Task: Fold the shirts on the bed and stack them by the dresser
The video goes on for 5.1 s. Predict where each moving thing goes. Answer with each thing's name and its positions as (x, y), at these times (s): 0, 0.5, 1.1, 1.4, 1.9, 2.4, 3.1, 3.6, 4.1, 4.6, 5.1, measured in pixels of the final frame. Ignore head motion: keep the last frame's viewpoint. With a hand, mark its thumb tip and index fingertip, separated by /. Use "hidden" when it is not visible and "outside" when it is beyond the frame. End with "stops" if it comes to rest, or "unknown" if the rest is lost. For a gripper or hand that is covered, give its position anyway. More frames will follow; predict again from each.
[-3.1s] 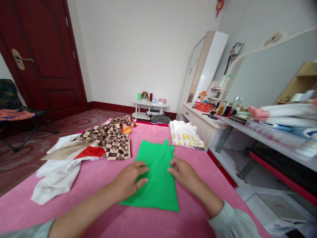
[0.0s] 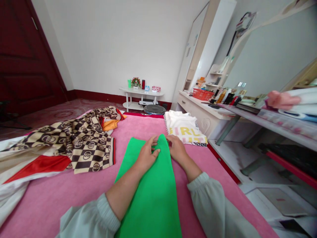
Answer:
green buttoned shirt: (150, 184) (149, 184) (148, 184) (148, 184) (141, 181) (130, 198) (149, 184) (151, 182) (149, 192) (150, 183) (150, 183)
left hand: (158, 150)/(158, 136) (165, 156)/(163, 144) (147, 147)/(146, 138) (143, 155)/(140, 143) (115, 208)/(119, 185) (97, 210)/(99, 196) outside (143, 188)/(147, 186) (118, 163)/(122, 157) (132, 136)/(132, 135) (138, 136)/(134, 136)
right hand: (166, 144)/(162, 141) (172, 143)/(171, 145) (163, 149)/(162, 146) (165, 149)/(163, 146) (121, 157)/(130, 153) unknown

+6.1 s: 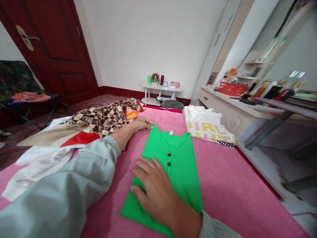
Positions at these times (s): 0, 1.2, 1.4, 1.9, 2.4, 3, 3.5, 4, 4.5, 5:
green buttoned shirt: (167, 172) (166, 171) (167, 173) (167, 173) (167, 173) (167, 173) (168, 173) (167, 175) (182, 183) (213, 116)
left hand: (154, 129)/(153, 127) (156, 142)/(156, 136) (159, 143)/(155, 134) (159, 144)/(155, 132) (159, 144)/(157, 131) (159, 145)/(156, 133) (146, 151)/(145, 149) (154, 161)/(150, 159) (169, 158)/(173, 164) (157, 157)/(161, 158)
right hand: (131, 188)/(129, 173) (131, 190)/(130, 173) (132, 190)/(128, 178) (167, 135)/(169, 131) (170, 134)/(172, 132) (176, 150)/(177, 140) (189, 160)/(198, 163) (186, 160)/(188, 152) (182, 155)/(179, 152) (213, 102)/(210, 102)

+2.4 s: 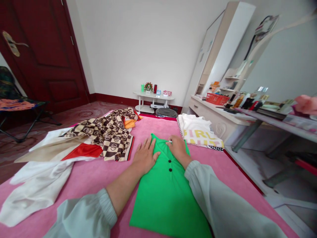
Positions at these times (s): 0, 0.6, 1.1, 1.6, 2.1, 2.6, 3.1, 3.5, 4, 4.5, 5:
green buttoned shirt: (167, 180) (167, 180) (170, 179) (170, 180) (183, 186) (205, 125) (197, 129) (199, 132) (198, 132) (199, 130) (199, 128)
left hand: (159, 152)/(156, 140) (159, 152)/(155, 141) (148, 159)/(146, 158) (157, 168)/(153, 167) (172, 164)/(175, 170) (158, 165)/(162, 165) stops
right hand: (168, 141)/(170, 140) (175, 156)/(174, 147) (187, 165)/(195, 168) (185, 166)/(186, 158) (182, 161)/(179, 158) (204, 113)/(202, 113) (202, 119)/(203, 125) (211, 125)/(216, 126) (210, 134)/(214, 135) (203, 128)/(205, 124) (185, 125)/(189, 123)

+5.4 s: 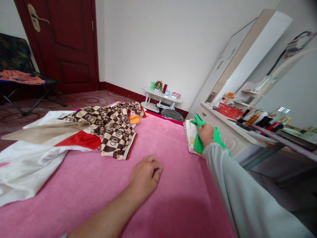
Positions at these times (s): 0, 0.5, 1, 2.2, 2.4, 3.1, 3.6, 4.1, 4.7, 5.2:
green buttoned shirt: (208, 138) (207, 140) (245, 173) stops
brown checkered shirt with red trim: (98, 130) (98, 130) (98, 130) (98, 130) (97, 126) (104, 132) (106, 202) (132, 181) (125, 208) outside
left hand: (159, 171)/(161, 174) (159, 171)/(161, 174) (158, 170)/(161, 174) (132, 157)/(125, 136) (129, 156)/(124, 138) (137, 148)/(144, 142) (203, 236)/(201, 221) (126, 145)/(119, 132) (134, 170)/(136, 158) unknown
right hand: (200, 128)/(200, 128) (196, 137)/(200, 133) (163, 157)/(164, 149) (165, 174)/(161, 168) (165, 174)/(161, 169) (170, 168)/(168, 162) (179, 166)/(178, 159) (161, 194)/(155, 194) (144, 212)/(140, 187) (169, 180)/(172, 162)

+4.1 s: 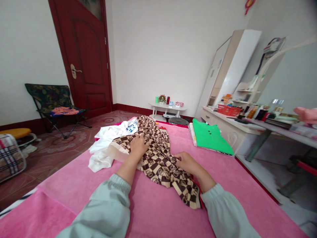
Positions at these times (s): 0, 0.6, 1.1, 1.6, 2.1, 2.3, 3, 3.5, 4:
brown checkered shirt with red trim: (158, 159) (156, 174) (171, 189) (171, 184) (186, 163) (185, 152) (170, 172) (175, 160) (180, 164)
left hand: (149, 141)/(143, 134) (157, 155)/(157, 149) unknown
right hand: (176, 165)/(172, 166) (167, 155)/(163, 153) (180, 157)/(180, 149) (175, 154)/(174, 153) (208, 145)/(210, 145) (205, 141)/(209, 138) (172, 166)/(178, 168) (199, 136)/(196, 137) (208, 138)/(209, 136)

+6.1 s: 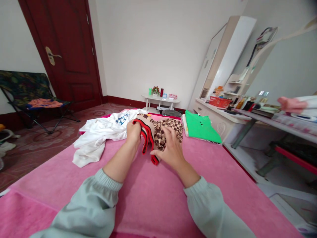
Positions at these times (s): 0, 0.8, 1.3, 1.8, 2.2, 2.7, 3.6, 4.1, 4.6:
brown checkered shirt with red trim: (158, 133) (157, 131) (172, 143) (160, 162) (159, 162) (153, 162) (141, 166) (150, 169) (153, 159)
left hand: (141, 123)/(142, 120) (139, 121)/(139, 119) (157, 155)/(165, 159) (145, 169)/(145, 165) (145, 138)/(149, 137) (136, 118)/(136, 116) unknown
right hand: (153, 150)/(161, 126) (171, 139)/(166, 134) (226, 150)/(219, 151) (198, 156)/(192, 165) (186, 147)/(186, 143) (189, 142)/(188, 141) (148, 159)/(147, 144) unknown

